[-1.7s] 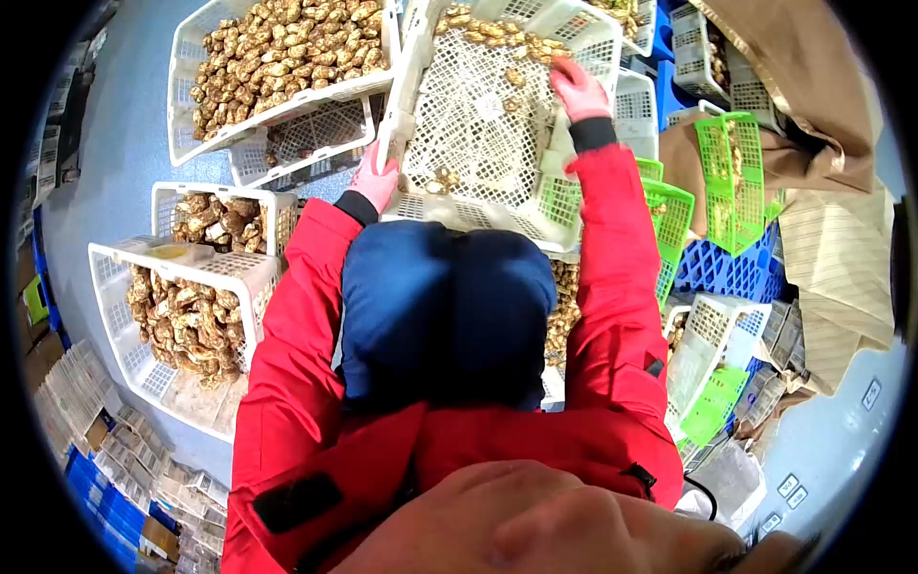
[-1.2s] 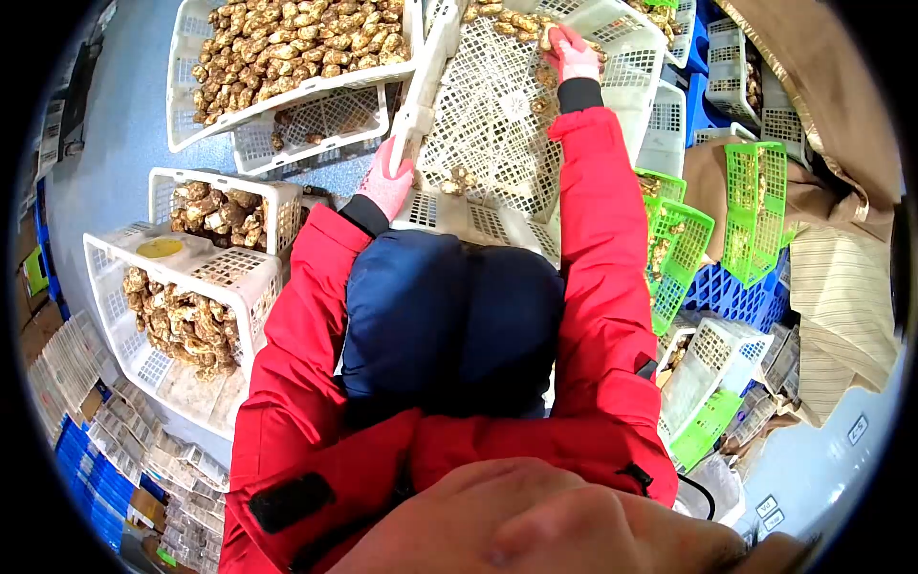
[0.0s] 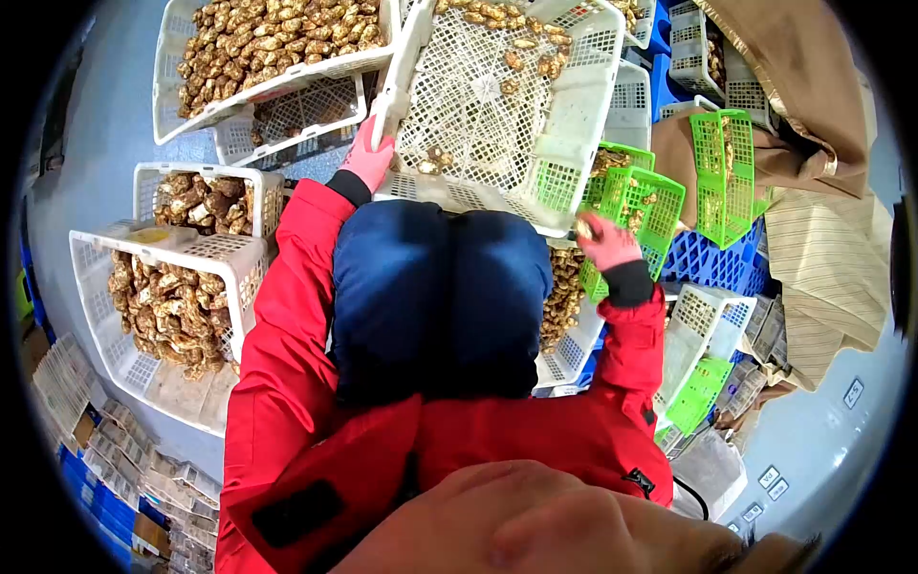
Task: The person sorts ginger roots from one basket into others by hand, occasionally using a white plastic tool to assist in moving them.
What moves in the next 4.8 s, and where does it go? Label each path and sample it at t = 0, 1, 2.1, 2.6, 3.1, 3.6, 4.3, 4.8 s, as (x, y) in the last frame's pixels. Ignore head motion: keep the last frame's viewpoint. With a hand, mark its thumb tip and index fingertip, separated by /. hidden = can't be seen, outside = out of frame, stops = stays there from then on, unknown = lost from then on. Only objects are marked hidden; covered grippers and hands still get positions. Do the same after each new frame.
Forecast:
white plastic basket with a few ginger roots: (485, 108) (481, 102) (481, 102) (478, 79) (485, 68) (491, 69) (487, 80) (490, 91)
small knobby ginger root: (439, 156) (439, 156) (439, 156) (425, 165) (429, 161) (457, 87) (494, 46) (478, 69)
right hand: (581, 236)/(582, 216) (445, 23)/(440, 2) (465, 75)/(467, 56) (426, 172)/(425, 158) (424, 163)/(424, 151) (468, 65)/(451, 56) (489, 49)/(482, 29) (500, 57)/(487, 53)

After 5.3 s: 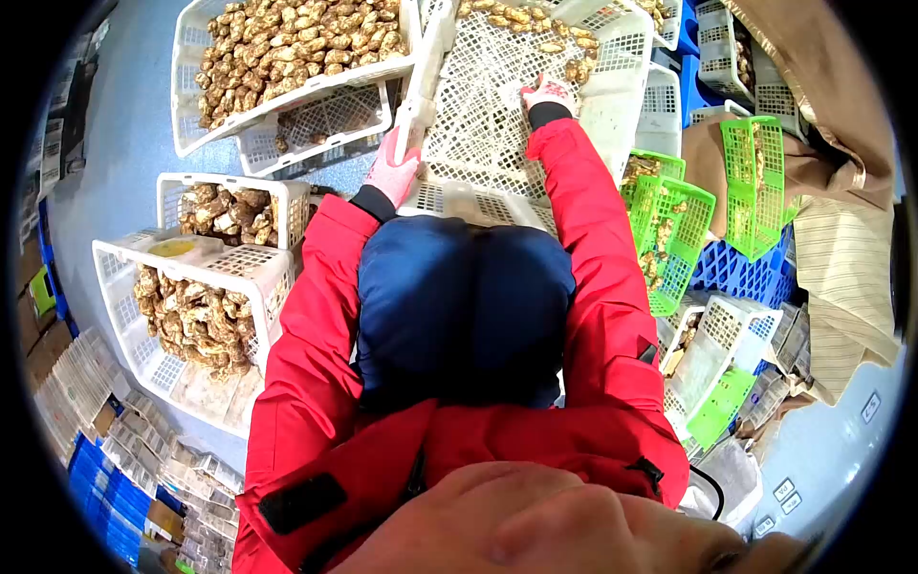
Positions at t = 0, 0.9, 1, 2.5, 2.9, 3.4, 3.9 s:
small round ginger root: hidden (537, 81) (534, 81) (554, 119) hidden hidden hidden
right hand: (524, 87)/(545, 77) (534, 92)/(543, 52) (531, 95)/(540, 55) (578, 108)/(554, 88) (625, 223)/(624, 206) (563, 63)/(568, 65) (552, 64)/(567, 56)

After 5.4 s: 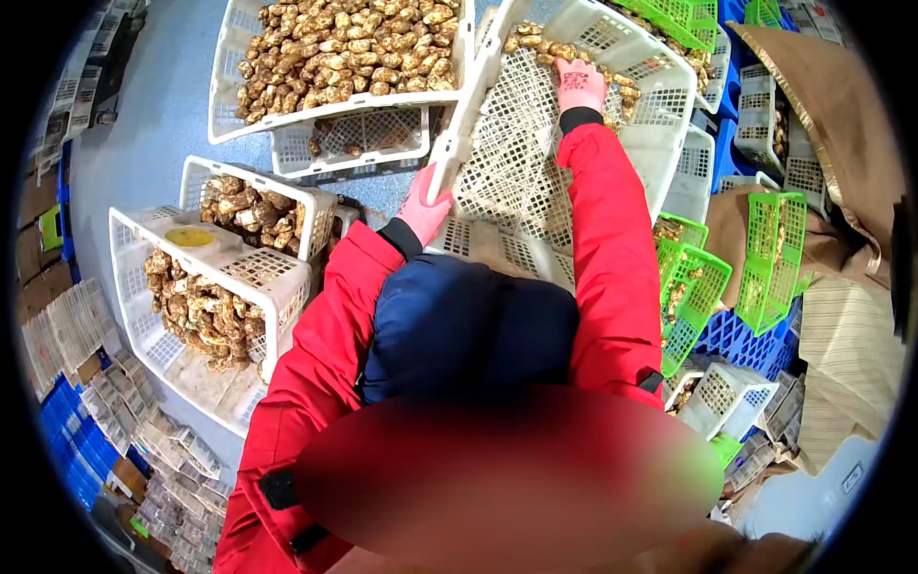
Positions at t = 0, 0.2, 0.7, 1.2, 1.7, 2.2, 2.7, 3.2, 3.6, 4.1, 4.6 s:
white plastic basket with a few ginger roots: (545, 146) (546, 145) (549, 148) (550, 148) (552, 147) (553, 149) (547, 156) (552, 167) (537, 156) (537, 156) (547, 156)
small slim ginger root: (548, 60) (557, 71) (578, 79) (561, 134) (582, 162) (570, 173) (604, 185) (643, 364) hidden hidden hidden
left hand: (448, 196)/(440, 165) (448, 197)/(441, 166) (446, 197)/(437, 165) (447, 198)/(437, 162) (446, 193)/(438, 162) (447, 195)/(440, 163) (447, 190)/(440, 163) (445, 186)/(439, 164) (629, 533)/(693, 517) (645, 454)/(727, 374) (457, 166)/(452, 147)
right hand: (566, 75)/(564, 66) (564, 79)/(570, 72) (596, 92)/(582, 67) (555, 142)/(550, 111) (574, 174)/(570, 142) (567, 185)/(557, 147) (605, 195)/(593, 157) (634, 371)/(639, 346) (648, 292)/(644, 269) (600, 116)/(607, 107) (595, 114)/(592, 88)

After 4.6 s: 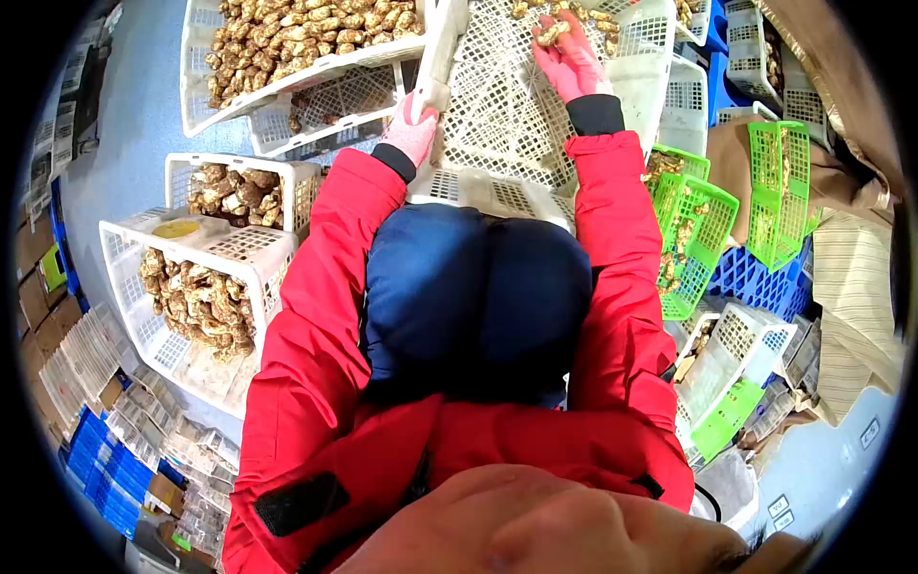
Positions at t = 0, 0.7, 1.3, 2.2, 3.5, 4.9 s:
white plastic basket with a few ginger roots: (528, 93) (526, 88) (531, 85) (527, 84) (538, 85) (519, 66)
left hand: (433, 112)/(427, 95) (431, 113)/(424, 100) (432, 118)/(421, 96) (433, 115)/(429, 101) (434, 112)/(424, 95) (432, 127)/(415, 111)
right hand: (569, 39)/(563, 16) outside (563, 27)/(571, 19) outside outside outside

